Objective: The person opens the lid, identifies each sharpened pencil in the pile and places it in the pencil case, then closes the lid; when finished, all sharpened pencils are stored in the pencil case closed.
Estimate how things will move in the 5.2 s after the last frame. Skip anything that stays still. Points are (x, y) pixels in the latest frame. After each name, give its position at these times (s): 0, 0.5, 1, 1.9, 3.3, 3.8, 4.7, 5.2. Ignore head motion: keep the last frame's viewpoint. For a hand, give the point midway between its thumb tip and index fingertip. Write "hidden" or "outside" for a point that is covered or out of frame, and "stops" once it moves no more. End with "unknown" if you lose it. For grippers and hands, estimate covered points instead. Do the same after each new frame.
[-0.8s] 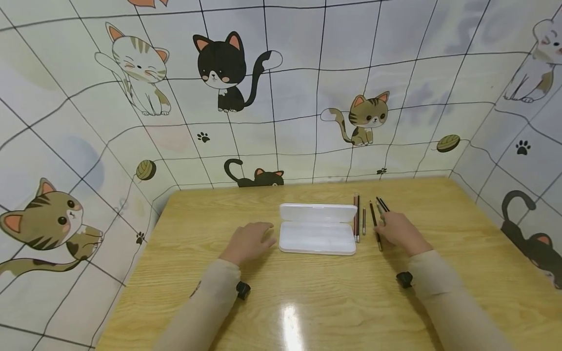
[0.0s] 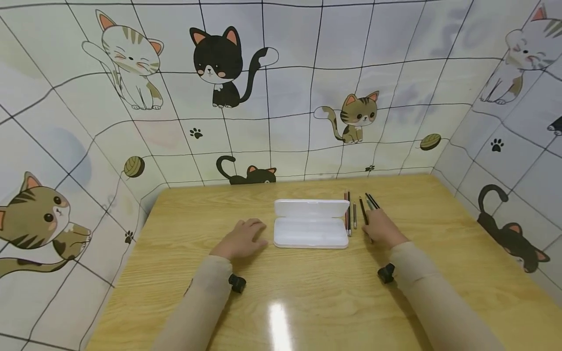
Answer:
long black pencil: (365, 218) (366, 217) (366, 216) (367, 212) (361, 183) (355, 184) (341, 191) (337, 194)
right hand: (369, 223) (373, 219) (373, 218) (371, 213) (370, 192) (365, 191) (355, 197) (351, 200)

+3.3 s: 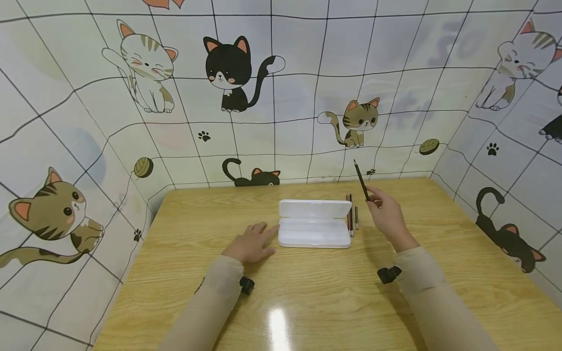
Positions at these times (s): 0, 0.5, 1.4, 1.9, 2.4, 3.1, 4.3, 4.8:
long black pencil: (363, 184) (357, 185) (344, 191) (340, 195) (332, 201) (328, 206) (319, 218) (315, 223)
right hand: (372, 193) (367, 192) (358, 198) (353, 200) (347, 207) (343, 212) (335, 220) (332, 224)

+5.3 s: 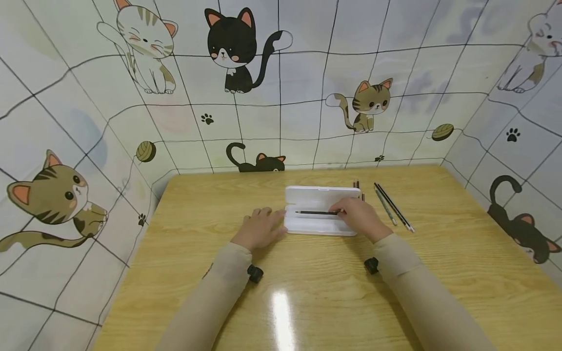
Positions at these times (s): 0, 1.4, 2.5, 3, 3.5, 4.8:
right hand: (337, 214) (331, 216) (341, 212) (352, 213) (373, 202) unknown

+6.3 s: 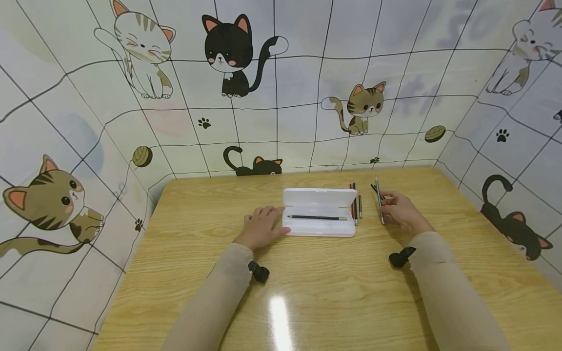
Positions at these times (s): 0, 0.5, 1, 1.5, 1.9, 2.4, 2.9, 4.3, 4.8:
gray-green pencil: (379, 202) (381, 199) (382, 197) (381, 197) (379, 194) (372, 192) (360, 196) (323, 211) (316, 211)
right hand: (384, 199) (384, 197) (385, 199) (384, 201) (384, 200) (379, 197) (368, 199) (333, 210) (325, 210)

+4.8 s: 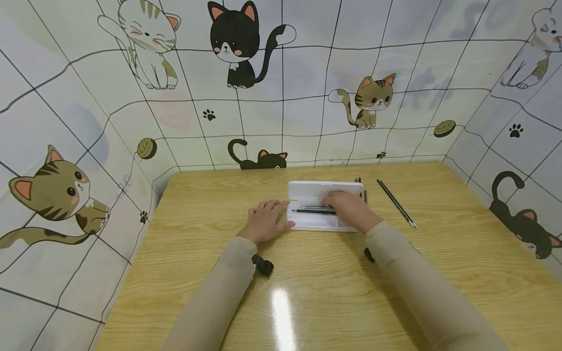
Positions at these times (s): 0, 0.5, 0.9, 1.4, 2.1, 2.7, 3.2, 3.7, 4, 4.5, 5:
short dark pencil: (366, 202) (366, 202) (366, 202) (366, 202) (366, 202) (369, 196) (373, 200) (378, 200) stops
right hand: (330, 205) (334, 204) (346, 204) (370, 199) (373, 196) (374, 197) (377, 197) (381, 193) stops

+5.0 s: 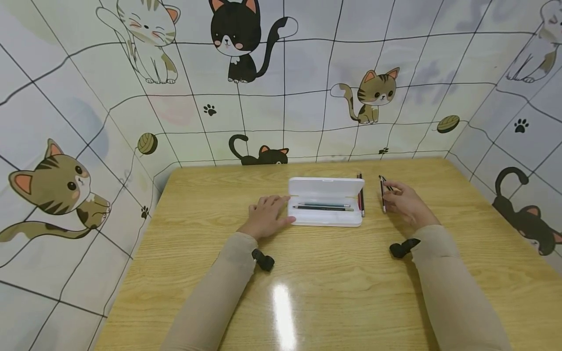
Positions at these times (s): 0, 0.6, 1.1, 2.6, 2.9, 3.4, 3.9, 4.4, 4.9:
short dark pencil: (383, 195) (382, 190) (382, 187) (372, 185) (366, 186) (350, 189) (337, 200) (329, 203) (318, 202)
right hand: (387, 188) (386, 183) (387, 179) (374, 178) (367, 181) (356, 189) (342, 199) (334, 203) (327, 201)

